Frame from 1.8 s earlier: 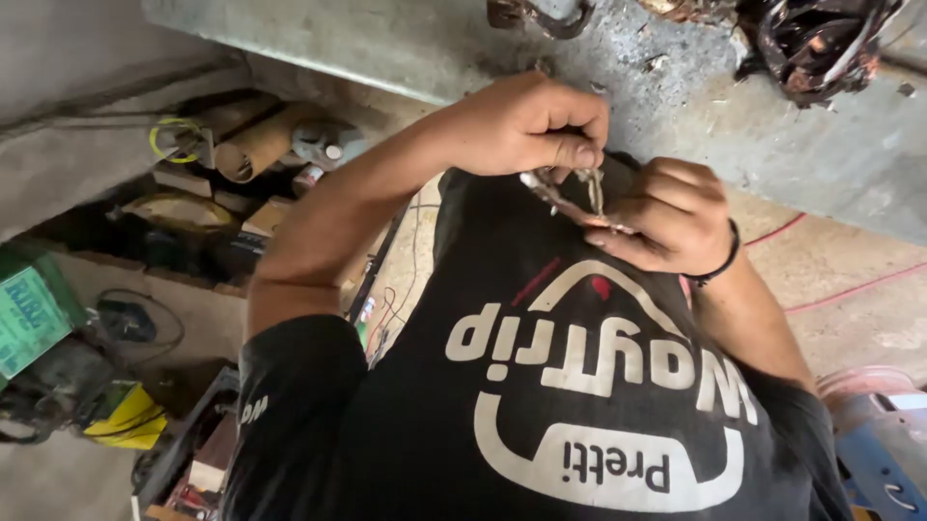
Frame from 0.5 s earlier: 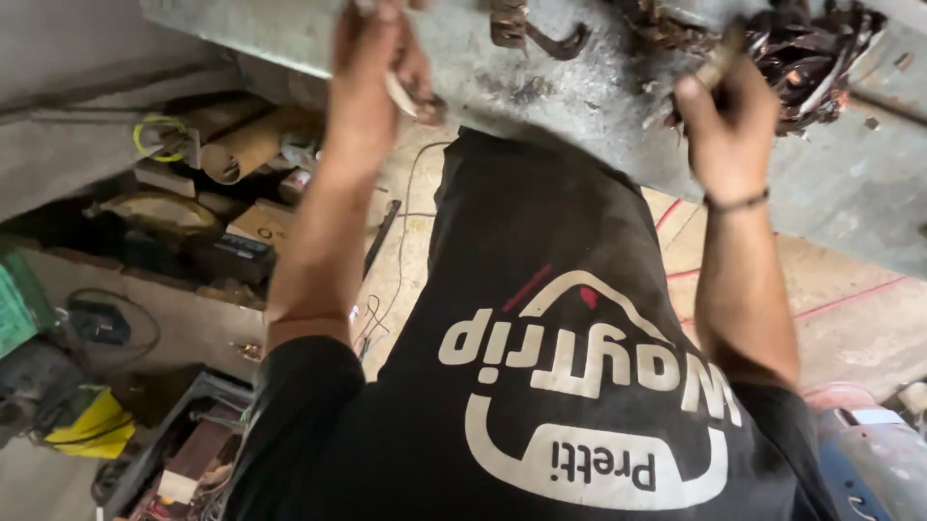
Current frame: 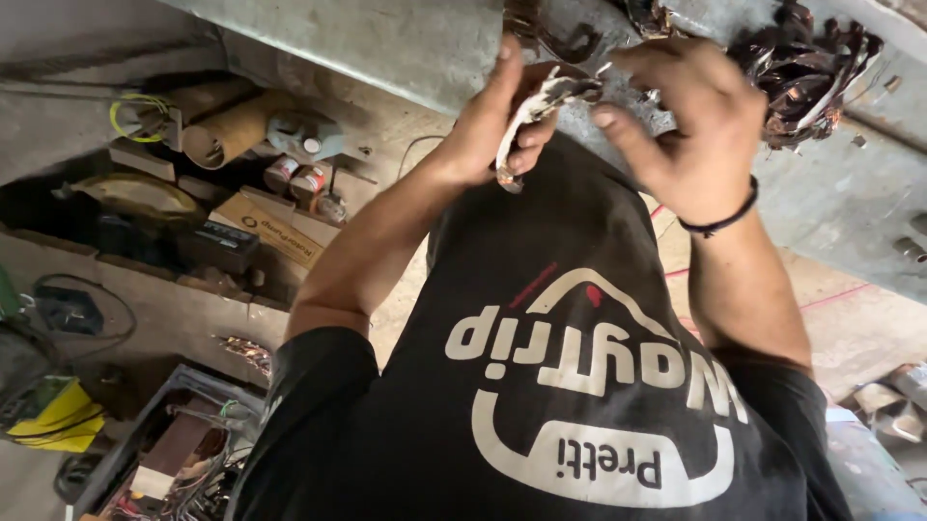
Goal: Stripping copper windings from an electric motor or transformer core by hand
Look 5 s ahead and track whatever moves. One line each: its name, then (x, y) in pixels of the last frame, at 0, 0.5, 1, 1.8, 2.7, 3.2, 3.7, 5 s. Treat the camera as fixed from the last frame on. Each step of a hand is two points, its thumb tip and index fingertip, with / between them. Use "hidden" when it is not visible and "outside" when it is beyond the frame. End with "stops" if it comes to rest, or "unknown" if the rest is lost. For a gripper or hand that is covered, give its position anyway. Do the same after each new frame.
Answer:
short curved copper winding piece with white insulation: (530, 113) (582, 90) (598, 76) (604, 100) (545, 59) (586, 79) (589, 95) (585, 83)
left hand: (502, 44)/(567, 109) (587, 108)/(606, 59) (584, 92)/(594, 48) (595, 118)/(619, 82) (542, 45)/(564, 20) (574, 59)/(589, 30) (587, 79)/(602, 45) (578, 88)/(596, 73)
right hand: (606, 98)/(625, 64) (621, 81)/(638, 85) (617, 83)/(657, 67) (615, 106)/(654, 122) (695, 86)/(715, 120) (610, 82)/(624, 41) (607, 97)/(630, 85) (615, 109)/(650, 100)

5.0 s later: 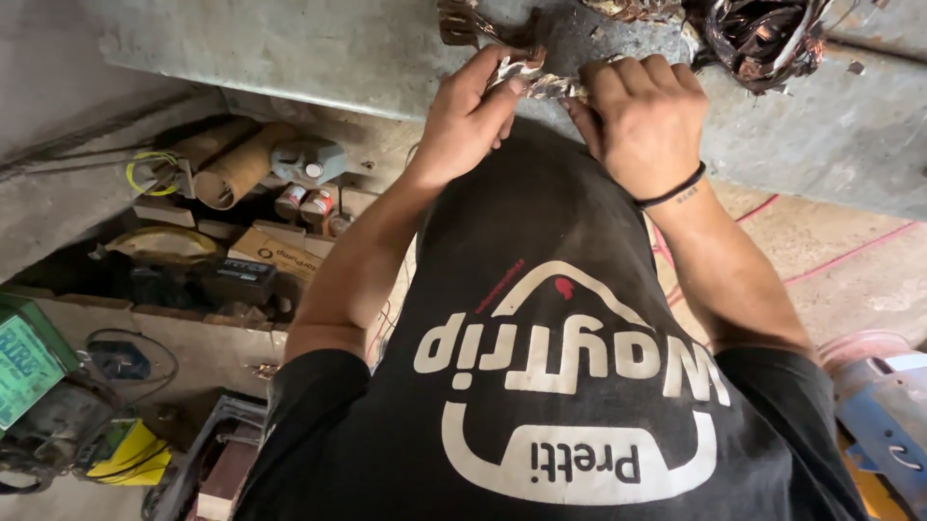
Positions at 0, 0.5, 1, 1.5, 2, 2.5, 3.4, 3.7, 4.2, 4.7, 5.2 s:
short curved copper winding piece with white insulation: (524, 72) (541, 92) (520, 68) (519, 55) (511, 50) (498, 62) (530, 90) (570, 92) (618, 84) (579, 44) outside
left hand: (518, 80)/(534, 60) (524, 98)/(533, 79) (519, 81)/(528, 66) (513, 74)/(520, 47) (510, 69)/(521, 37) (500, 79)/(515, 53) (499, 98)/(531, 65) (523, 89)/(539, 51) (573, 118)/(584, 85) (543, 62)/(544, 32) (512, 38)/outside
right hand: (561, 93)/(595, 76) (570, 113)/(589, 128) (562, 87)/(571, 76) (530, 100)/(544, 93) (523, 89)/(538, 89) (505, 109)/(532, 108) (525, 136)/(531, 132) (614, 132)/(619, 120) (646, 100)/(668, 95) (611, 125)/(623, 142) (584, 94)/(581, 62)

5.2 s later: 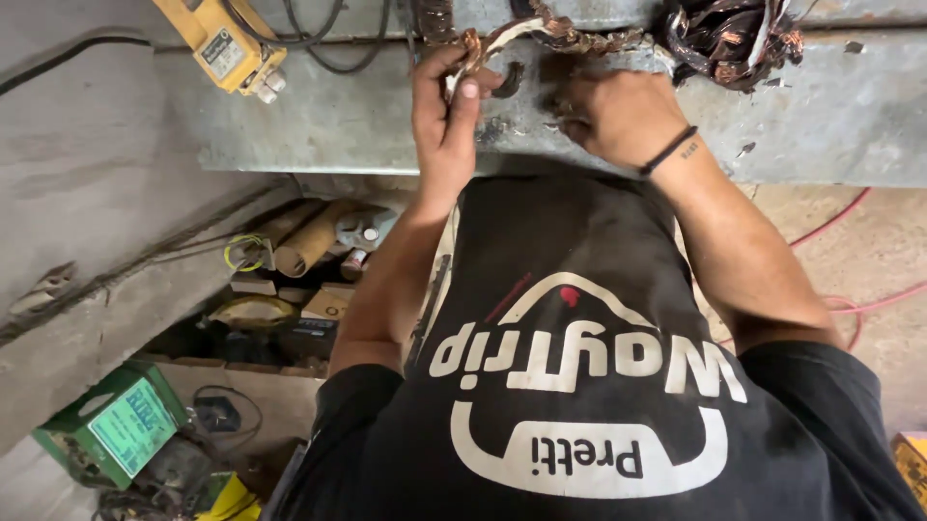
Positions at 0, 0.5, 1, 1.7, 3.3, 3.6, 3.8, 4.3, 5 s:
short curved copper winding piece with white insulation: (507, 32) (575, 60) (584, 71) (576, 101) hidden hidden hidden hidden hidden
thick copper winding bundle with cream insulation and dark lacing: (591, 41) (591, 41) (591, 41) (591, 41) (591, 41) (579, 41) (587, 53) (595, 158) (570, 122)
left hand: (469, 88)/(463, 57) (541, 108)/(540, 68) (535, 102)/(544, 76) (589, 111)/(601, 76) (592, 77)/(605, 43) (520, 39)/(523, 33) (566, 63)/(556, 56) (568, 153)/(562, 145) (513, 118)/(556, 148)
right hand: (565, 123)/(558, 97) (558, 78)/(576, 89) (612, 89)/(608, 86) (625, 137)/(630, 128) (671, 72)/outside (696, 91)/outside (654, 82)/(692, 18) (638, 87)/(660, 136) (606, 130)/(636, 92)

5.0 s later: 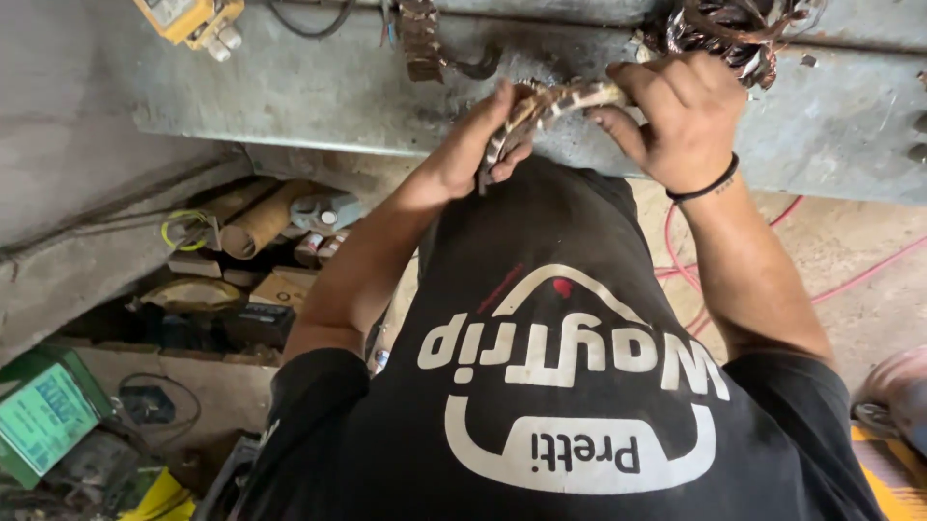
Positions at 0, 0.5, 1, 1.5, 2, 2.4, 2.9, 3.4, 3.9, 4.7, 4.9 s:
thick copper winding bundle with cream insulation and dark lacing: (556, 101) (574, 108) (557, 123) (403, 55) (495, 93) (503, 79) (526, 79) (572, 42) (582, 81) (566, 106) (557, 86)
thin curved strip of white insulation: hidden hidden hidden hidden hidden hidden hidden hidden (501, 34) (473, 39) (473, 39)
left hand: (500, 91)/(539, 129) (555, 143)/(543, 113) (554, 156)/(529, 106) (432, 93)/(397, 15) (478, 147)/(484, 79) (483, 124)/(478, 57) (500, 113)/(484, 60) (551, 61)/(526, 19) (489, 59)/(479, 18) (543, 100)/(543, 70) (538, 107)/(533, 77)
right hand: (591, 113)/(622, 77) (602, 103)/(640, 91) (613, 103)/(640, 125) (597, 89)/(613, 78) (517, 75)/(531, 58) (521, 97)/(549, 49) (533, 99)/(555, 44) (571, 60)/(626, 27) (605, 91)/(631, 71) (569, 125)/(616, 76) (558, 158)/(565, 103)

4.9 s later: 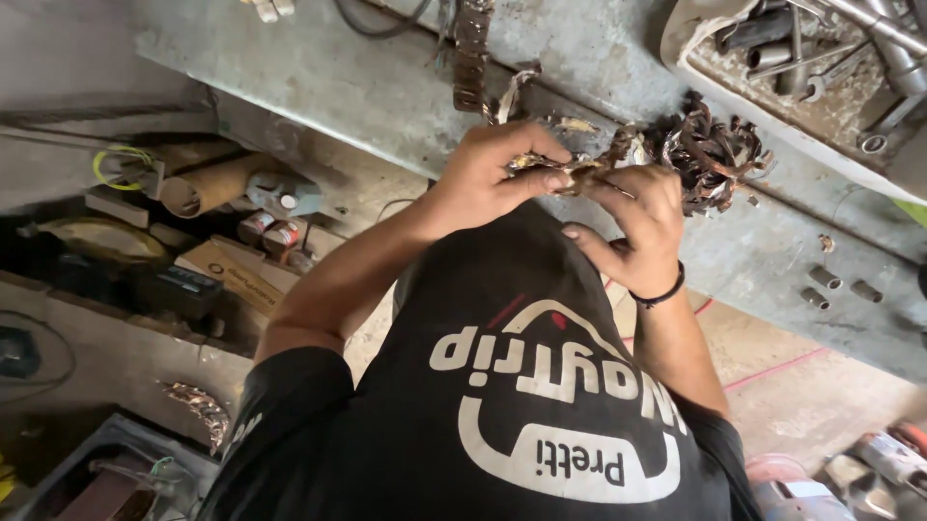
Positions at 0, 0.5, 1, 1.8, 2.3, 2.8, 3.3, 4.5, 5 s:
thick copper winding bundle with cream insulation and dark lacing: (574, 168) (573, 130) (497, 125) (522, 177) (505, 194) (531, 210) (522, 202) (507, 168) (484, 173)
left hand: (567, 183)/(570, 158) (578, 206)/(585, 167) (474, 161)/(508, 127) (479, 172)/(489, 175) (487, 165)/(485, 184) (508, 186)/(516, 199) (497, 184)/(508, 199) (447, 187)/(467, 186) (445, 197)/(464, 198)
right hand: (567, 226)/(585, 186) (578, 170)/(588, 179) (732, 111)/(740, 121) (527, 193)/(553, 180) (510, 198)/(553, 212) (546, 214)/(583, 234) (526, 233)/(545, 200) (630, 128)/(609, 101) (488, 187)/(497, 170)

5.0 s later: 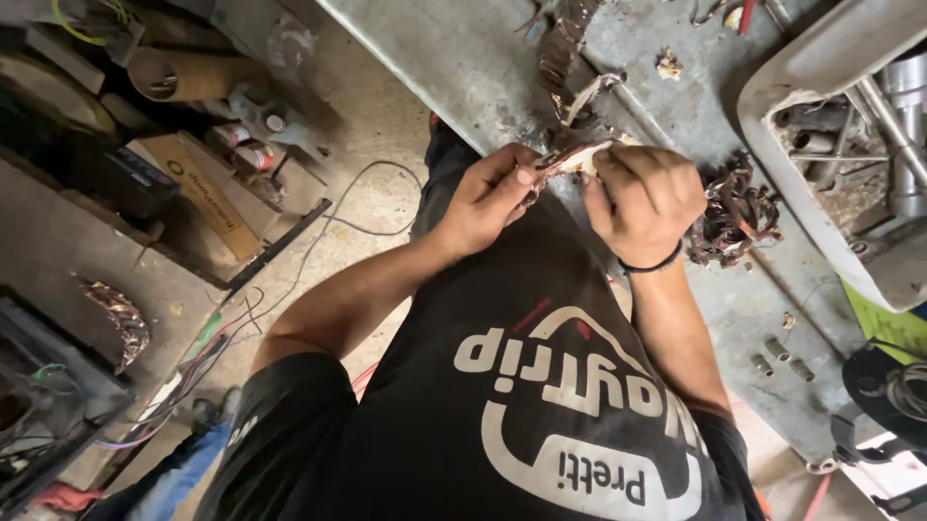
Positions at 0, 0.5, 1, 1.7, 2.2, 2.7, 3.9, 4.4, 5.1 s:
thick copper winding bundle with cream insulation and dark lacing: (577, 159) (585, 169) (582, 165) (638, 168) (664, 193) (658, 183) (592, 75) (623, 156) (614, 195)
left hand: (524, 170)/(538, 177) (539, 175)/(549, 186) (540, 153)/(550, 182) (563, 193)/(584, 174) (598, 196)/(605, 215) (599, 182)/(602, 195) (566, 85)/(555, 88) (579, 155)/(569, 150) (593, 181)/(581, 173)
right hand: (582, 174)/(596, 160) (595, 182)/(606, 175) (596, 175)/(598, 185) (627, 205)/(630, 181) (627, 198)/(625, 193) (704, 157)/(679, 158) (623, 218)/(641, 250) (682, 179)/(676, 155) (635, 220)/(672, 241)

